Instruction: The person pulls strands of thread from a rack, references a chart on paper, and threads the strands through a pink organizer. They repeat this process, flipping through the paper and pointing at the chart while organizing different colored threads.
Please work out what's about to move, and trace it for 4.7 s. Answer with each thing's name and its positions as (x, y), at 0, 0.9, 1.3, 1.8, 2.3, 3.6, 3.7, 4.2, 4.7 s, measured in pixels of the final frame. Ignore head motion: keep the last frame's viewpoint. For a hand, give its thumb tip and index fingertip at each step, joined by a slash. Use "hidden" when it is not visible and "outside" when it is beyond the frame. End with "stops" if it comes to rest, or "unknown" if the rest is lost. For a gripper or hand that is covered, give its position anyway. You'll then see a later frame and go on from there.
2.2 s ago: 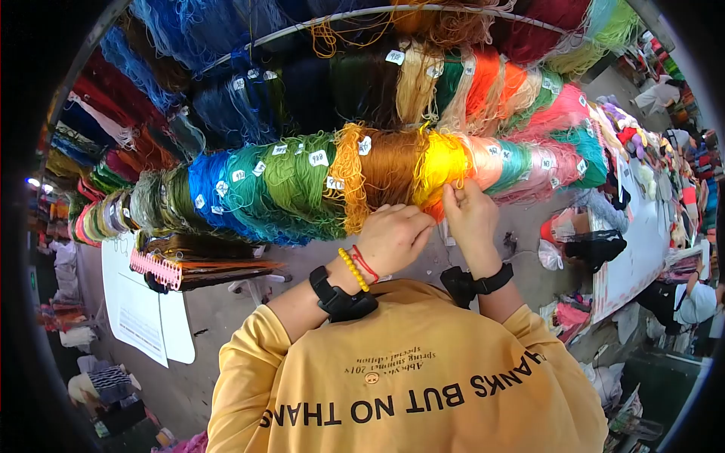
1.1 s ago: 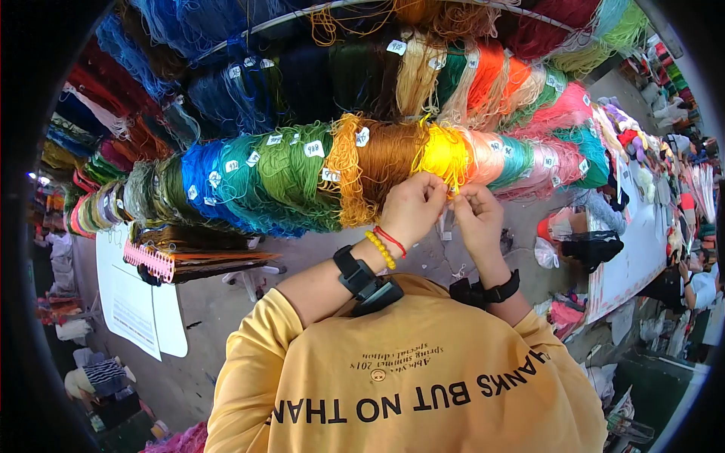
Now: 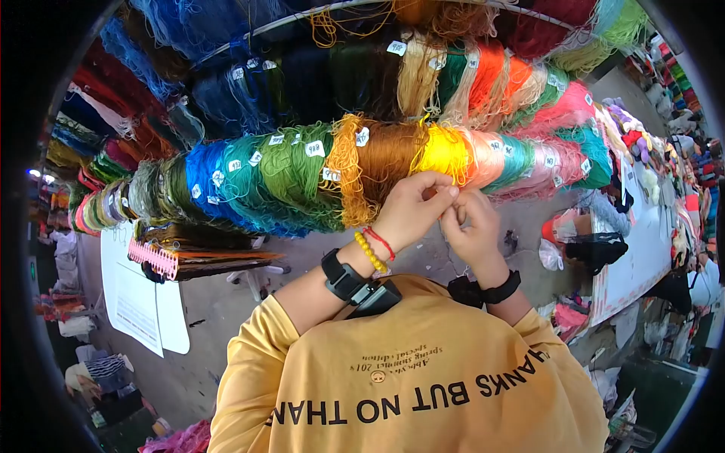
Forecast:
bright yellow thread strand: (457, 189) (387, 229) (341, 311) (264, 310) (167, 278) (124, 287) (123, 291) (140, 289) (148, 276)
pink thread organizer: (153, 259) (153, 259) (153, 259) (153, 259) (153, 259) (153, 259) (153, 259) (153, 259) (139, 267)
left hand: (450, 192)/(447, 193) (356, 263)/(352, 264) (291, 376)/(287, 379) (256, 290)/(255, 292) (161, 277)/(165, 279) (128, 292)/(123, 278) (126, 294)/(123, 283) (139, 294)/(144, 292) (144, 280)/(149, 275)
right hand: (447, 209)/(451, 204) (449, 175)/(446, 149) (451, 175)/(443, 148) (286, 249)/(264, 236) (166, 283)/(167, 277) (119, 286)/(124, 288) (121, 291)/(126, 293) (137, 282)/(139, 280) (143, 266)/(146, 265)

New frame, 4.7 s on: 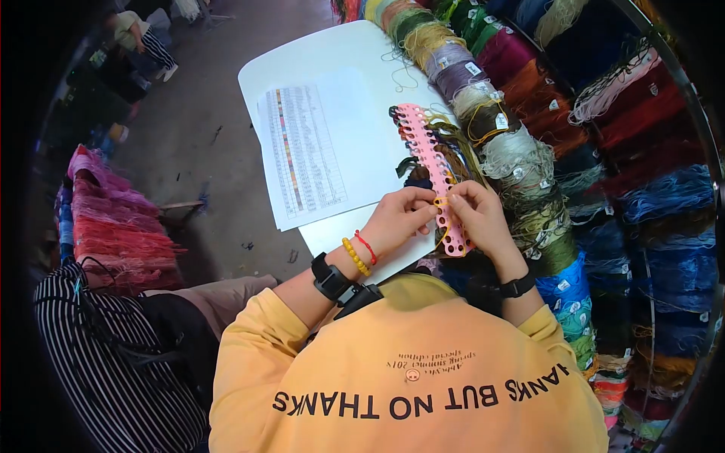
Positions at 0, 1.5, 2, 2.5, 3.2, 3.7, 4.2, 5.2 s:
bright yellow thread strand: (438, 208) (438, 220) (434, 196) (431, 195) (434, 199) (357, 199) (360, 215) (360, 215)
left hand: (435, 207)/(435, 206) (428, 200)/(432, 199) (434, 189)/(437, 196) (429, 191)/(430, 196) (426, 188)/(443, 190) (244, 181)/(247, 205) (230, 224)/(220, 208) (289, 149)/(282, 135)
right hand: (451, 197)/(449, 198) (455, 190)/(455, 192) (449, 186)/(449, 185) (447, 194)/(447, 192) (447, 200)/(448, 195) (446, 217)/(445, 185) (464, 195)/(461, 175) (463, 185)/(460, 182)

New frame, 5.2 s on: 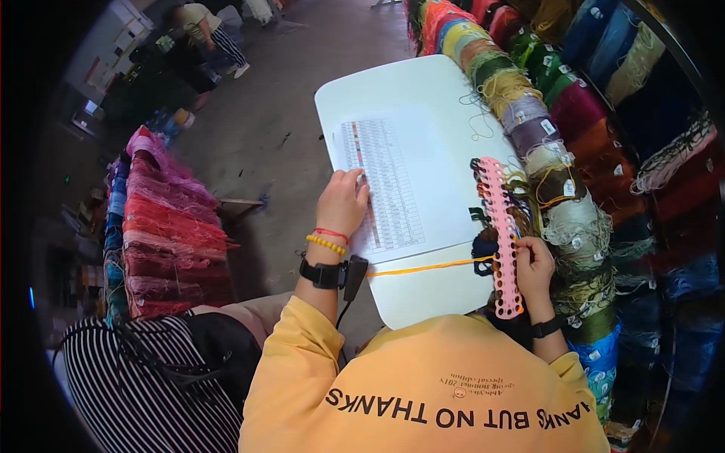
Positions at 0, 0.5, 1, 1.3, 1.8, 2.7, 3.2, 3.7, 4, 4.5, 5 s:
left hand: (364, 187)/(359, 171) (363, 157)/(349, 146) (367, 155)/(350, 137) (367, 155)/(355, 135) (367, 155)/(358, 133) (367, 156)/(356, 134) (367, 156)/(358, 137) (367, 156)/(360, 138) (368, 155)/(362, 137) (368, 156)/(360, 140) (583, 386)/(587, 380)
right hand: (524, 247)/(521, 243) (525, 247)/(521, 245) (517, 256)/(516, 248) (515, 260)/(514, 248) (506, 273)/(511, 250) (501, 281)/(510, 252) (500, 280)/(510, 251) unknown

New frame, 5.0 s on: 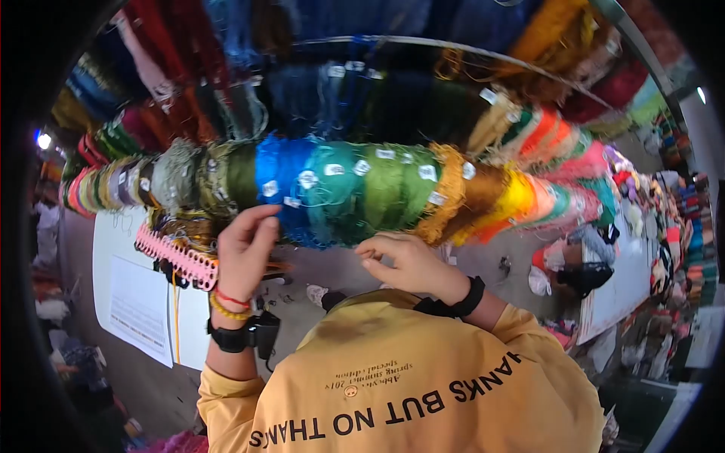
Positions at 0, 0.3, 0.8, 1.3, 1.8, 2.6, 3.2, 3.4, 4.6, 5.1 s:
golden brown thread strand: hidden hidden hidden hidden hidden hidden (475, 229) (478, 233) (485, 241) (484, 243)
left hand: (272, 224)/(275, 212) (426, 249)/(429, 238) (476, 240)/(482, 225) (493, 206)/(505, 186) (474, 190)/(487, 173) (473, 194)/(484, 175) (464, 241)/(467, 229) (477, 235)/(473, 228) (484, 238)/(482, 246) (482, 238)/(480, 246)
right hand: (367, 263)/(362, 252) (464, 257)/(463, 249) (482, 230)/(483, 223) (511, 216)/(519, 201) (514, 206)/(516, 187) (466, 217)/(472, 212) (474, 241)/(473, 237) (479, 246)/(472, 246) (488, 251)/(482, 252) (487, 253)/(482, 253)

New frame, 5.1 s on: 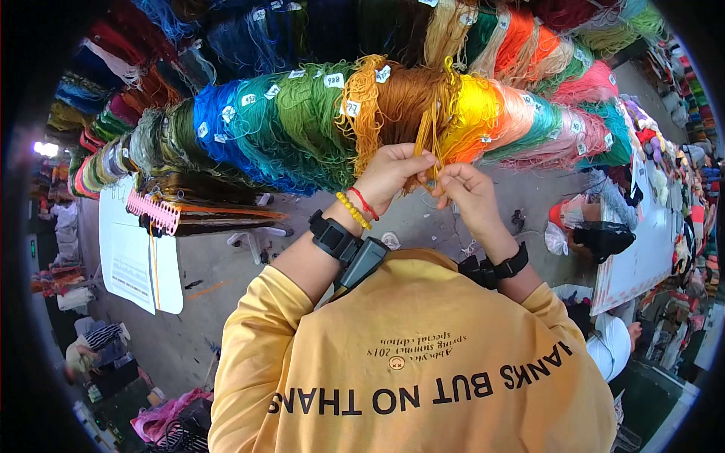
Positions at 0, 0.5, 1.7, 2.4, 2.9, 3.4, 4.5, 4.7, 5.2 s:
golden brown thread strand: (436, 164) (439, 157) (439, 132) (420, 152) (394, 224) hidden (176, 206) (172, 216) (200, 170)
left hand: (430, 157)/(430, 167) (420, 145)/(434, 159) (435, 134)/(447, 144) (392, 196)/(395, 196) (314, 334)/(312, 337) (307, 289)/(308, 293) (155, 250)/(167, 243) (161, 253)/(172, 247) (185, 250)/(189, 243)
right hand: (441, 177)/(436, 178) (435, 176)/(438, 179) (451, 174)/(451, 167) (436, 137)/(424, 89) (432, 136)/(422, 87) (432, 134)/(425, 105) (167, 228)/(171, 209) (154, 238)/(165, 224) (123, 118)/(124, 129)

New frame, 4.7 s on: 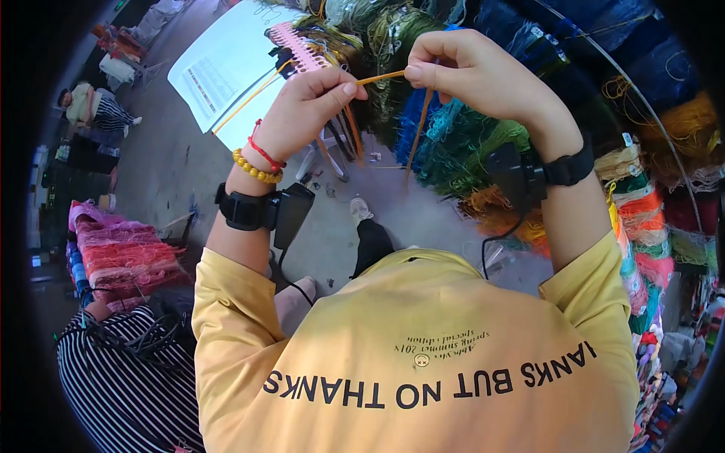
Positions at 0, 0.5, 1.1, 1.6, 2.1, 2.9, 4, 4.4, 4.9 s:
golden brown thread strand: (383, 77) (414, 73) (306, 75) (312, 70) (311, 71) (288, 70) (222, 113) (246, 94) (281, 81)
pink thread organizer: (299, 50) (299, 50) (293, 50) (291, 45) (295, 45) (296, 48) (286, 40) (286, 43) (293, 46)
left hand: (355, 89)/(360, 97) (328, 111)/(333, 109) (293, 70)/(299, 74) (297, 64)/(301, 66) (299, 65)/(303, 66) (253, 60)/(263, 60) (150, 161)/(155, 166) (195, 122)/(194, 119) (272, 86)/(272, 83)
right hand: (405, 76)/(408, 78) outside (300, 55)/(306, 57) (305, 59)/(307, 55) (299, 57)/(309, 56) (304, 67)/(314, 63) (296, 75)/(292, 46) (297, 58)/(296, 49) (303, 55)/(306, 54)

